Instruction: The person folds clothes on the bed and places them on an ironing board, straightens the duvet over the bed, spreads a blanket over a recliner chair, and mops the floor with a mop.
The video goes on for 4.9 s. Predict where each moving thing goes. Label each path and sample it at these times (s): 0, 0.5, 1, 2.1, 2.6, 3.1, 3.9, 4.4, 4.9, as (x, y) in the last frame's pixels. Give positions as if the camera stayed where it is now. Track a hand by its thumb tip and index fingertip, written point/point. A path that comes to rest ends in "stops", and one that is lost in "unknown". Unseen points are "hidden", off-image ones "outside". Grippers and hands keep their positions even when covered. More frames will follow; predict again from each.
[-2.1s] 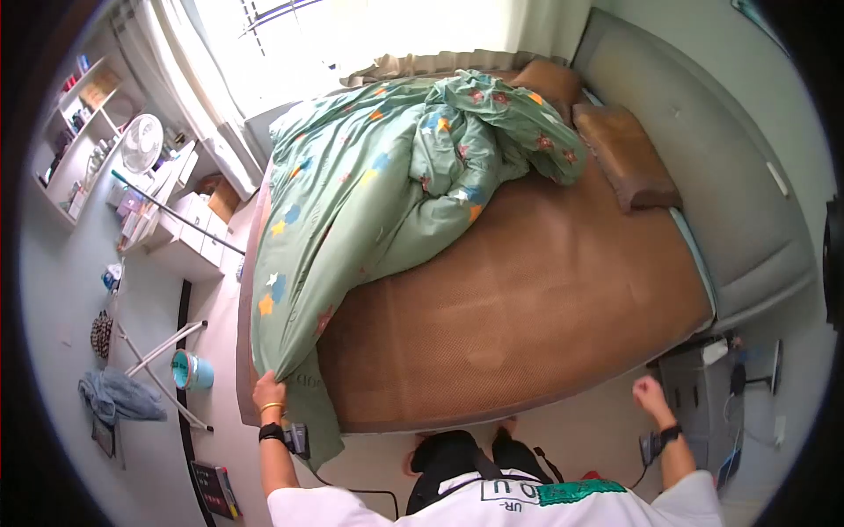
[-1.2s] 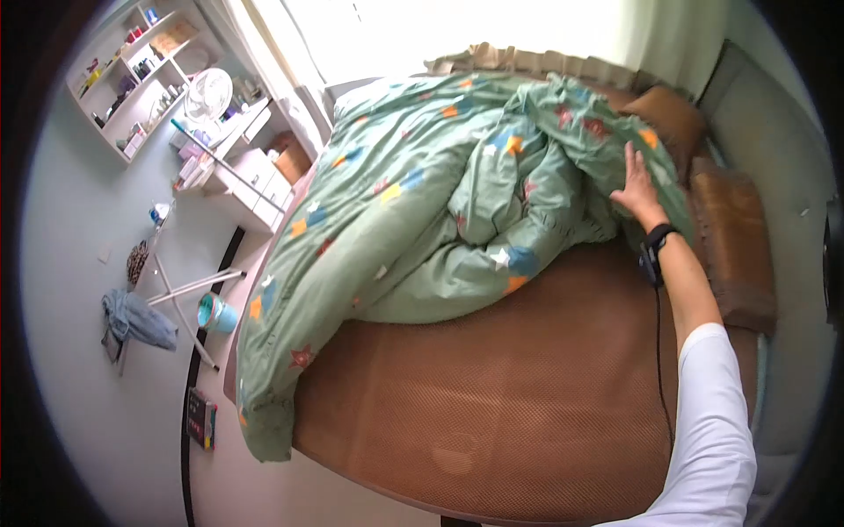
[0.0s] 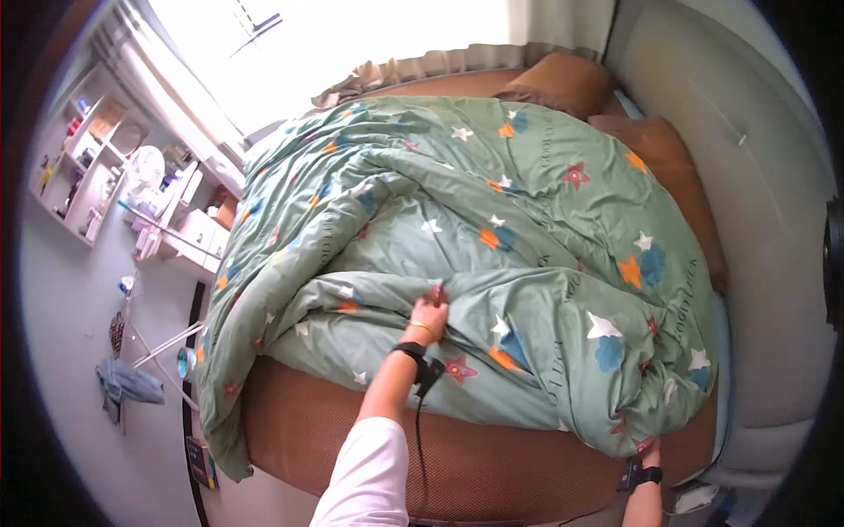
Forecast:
green star-patterned duvet: (455, 257) (436, 309) (329, 297) (268, 319) (554, 194) (597, 235) (578, 324) (372, 360) (296, 337)
left hand: (437, 323)/(442, 303) outside/(381, 526) (387, 509)/(397, 501) (311, 460)/(310, 432) (600, 457)/(604, 433) (587, 480)/(590, 474) (434, 498)/(431, 493) outside (249, 515)/(238, 501)
right hand: (662, 415)/(648, 411) (671, 493)/(673, 488) (611, 330)/(615, 319) (225, 243)/(234, 243) (775, 239)/(778, 236) (680, 392)/(701, 357) (731, 479)/(728, 477) (472, 500)/(471, 492) (321, 436)/(313, 415)

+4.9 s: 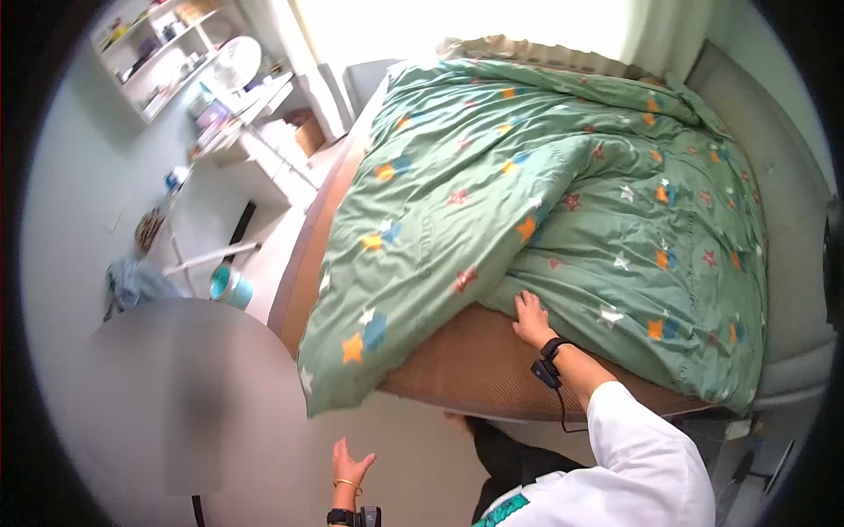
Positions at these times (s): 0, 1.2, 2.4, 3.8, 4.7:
green star-patterned duvet: (541, 204) (409, 241) (312, 209) (436, 83) (453, 20)
left hand: (374, 455)/(353, 438) (175, 363)/(175, 353) (164, 286)/(169, 280) (331, 64)/(335, 63) (417, 63)/(417, 64)
right hand: (517, 322)/(517, 296) (381, 384)/(413, 392) (249, 346)/(257, 339) (367, 127)/(370, 127) (416, 25)/(423, 33)

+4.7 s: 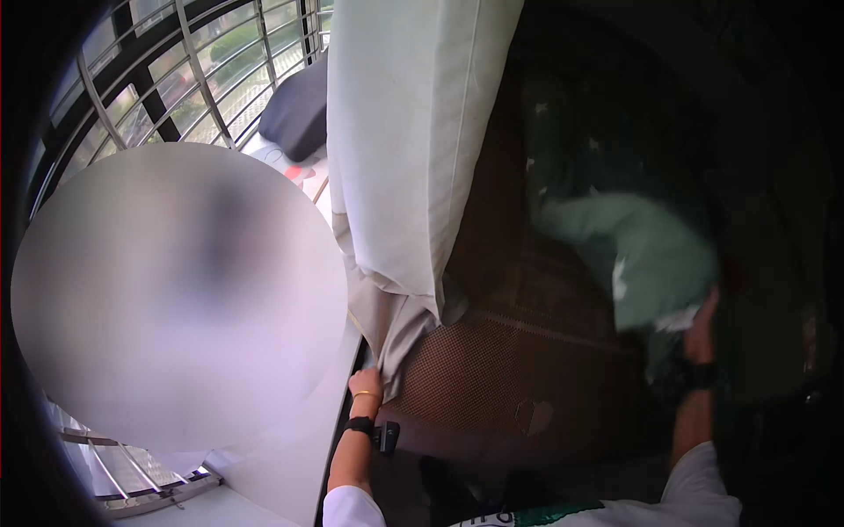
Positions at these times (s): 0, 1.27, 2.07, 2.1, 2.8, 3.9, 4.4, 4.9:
green star-patterned duvet: (633, 224) (598, 335) (712, 386) (712, 389) (698, 407) (512, 243) stops
left hand: (373, 375)/(372, 377) (382, 392)/(358, 368) (683, 449)/(682, 445) (685, 449)/(685, 445) (703, 424)/(697, 422) (733, 390)/(728, 390) (744, 356)/(741, 359) (738, 277)/(735, 278)
right hand: (673, 308)/(652, 305) (637, 467)/(640, 462) outside outside outside (757, 396)/(757, 397) (756, 271)/(754, 271) (732, 241)/(730, 242)

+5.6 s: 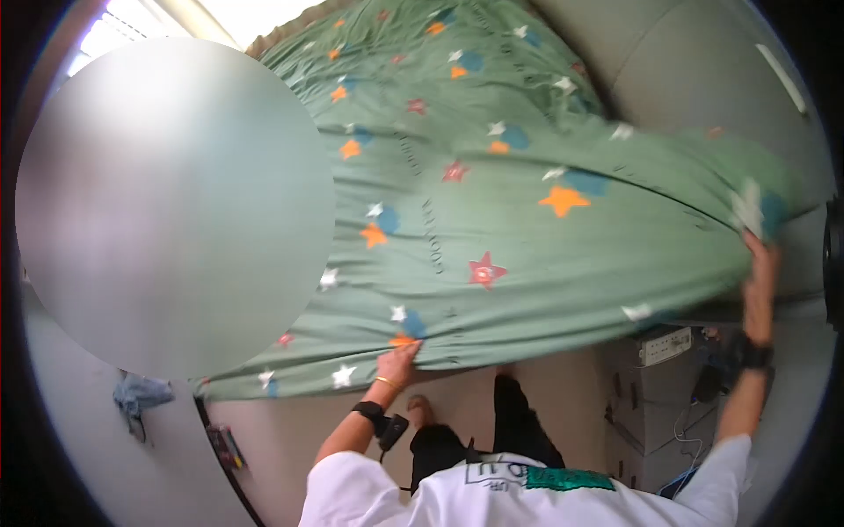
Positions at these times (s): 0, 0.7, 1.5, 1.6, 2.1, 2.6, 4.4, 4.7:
green star-patterned duvet: (442, 211) (350, 222) (323, 167) stops
left hand: (407, 358)/(415, 340) (445, 384)/(444, 362) (246, 491)/(245, 486) (245, 498)/(245, 497) (243, 510)/(247, 512) (141, 412)/(140, 409) unknown
right hand: (745, 240)/(738, 230) (661, 311)/(680, 296) (273, 404)/(276, 395) (245, 409)/(245, 401) (187, 399)/(188, 397) (198, 335)/(199, 335) unknown

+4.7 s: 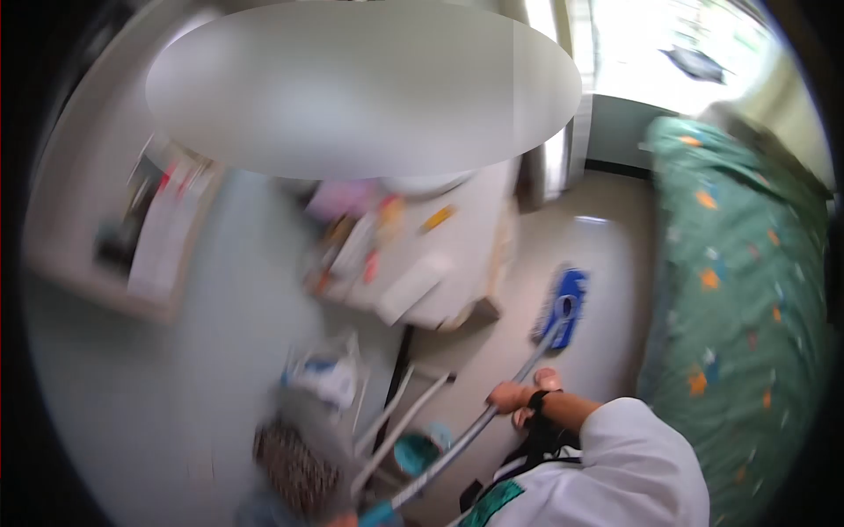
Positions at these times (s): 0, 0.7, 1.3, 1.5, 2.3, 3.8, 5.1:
blue flat mop: (494, 408) (499, 305) (507, 277) (507, 277) (507, 277) hidden hidden
light blue fleece blanket: outside outside outside (281, 524) outside outside outside
left hand: outside/(354, 522) (297, 400)/(249, 371) (282, 521)/outside (278, 521)/outside unknown
right hand: (496, 406)/(496, 403) (493, 325)/(507, 325) (531, 285)/(540, 263) (544, 323)/(548, 304) (491, 473)/(464, 455) unknown

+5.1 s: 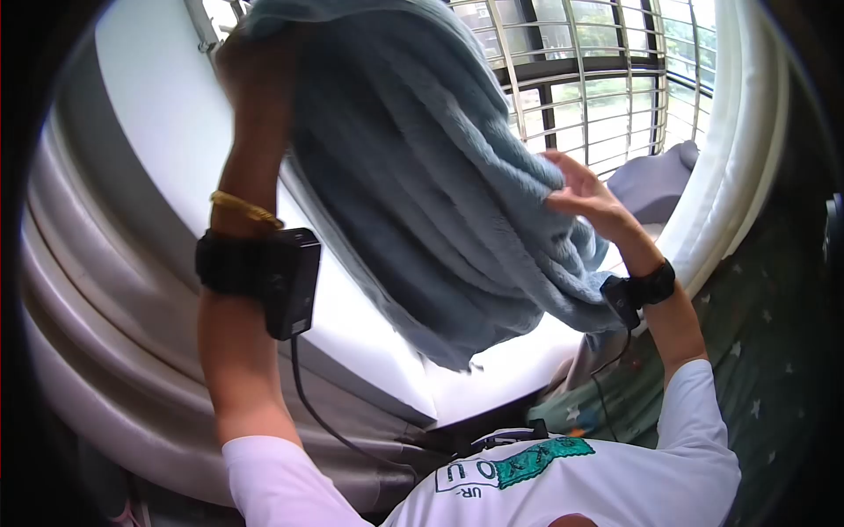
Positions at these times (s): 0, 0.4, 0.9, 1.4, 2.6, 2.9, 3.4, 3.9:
light blue fleece blanket: (422, 184) (481, 169) (443, 226) (480, 107) (577, 253) (578, 246) (562, 252) (561, 264)
left hand: (295, 18)/(280, 18) (321, 57)/(324, 51) (327, 72)/(334, 65) (269, 50)/(255, 50) (546, 328)/(548, 324) (508, 302)/(497, 299) (470, 277)/(462, 271) (474, 321)/(470, 302)
right hand: (546, 193)/(534, 154) (628, 138)/(613, 127) (570, 395)/(547, 383) (650, 41)/(656, 28) (690, 254)/(691, 253) (701, 250)/(703, 249) (609, 242)/(606, 227) (582, 268)/(584, 254)

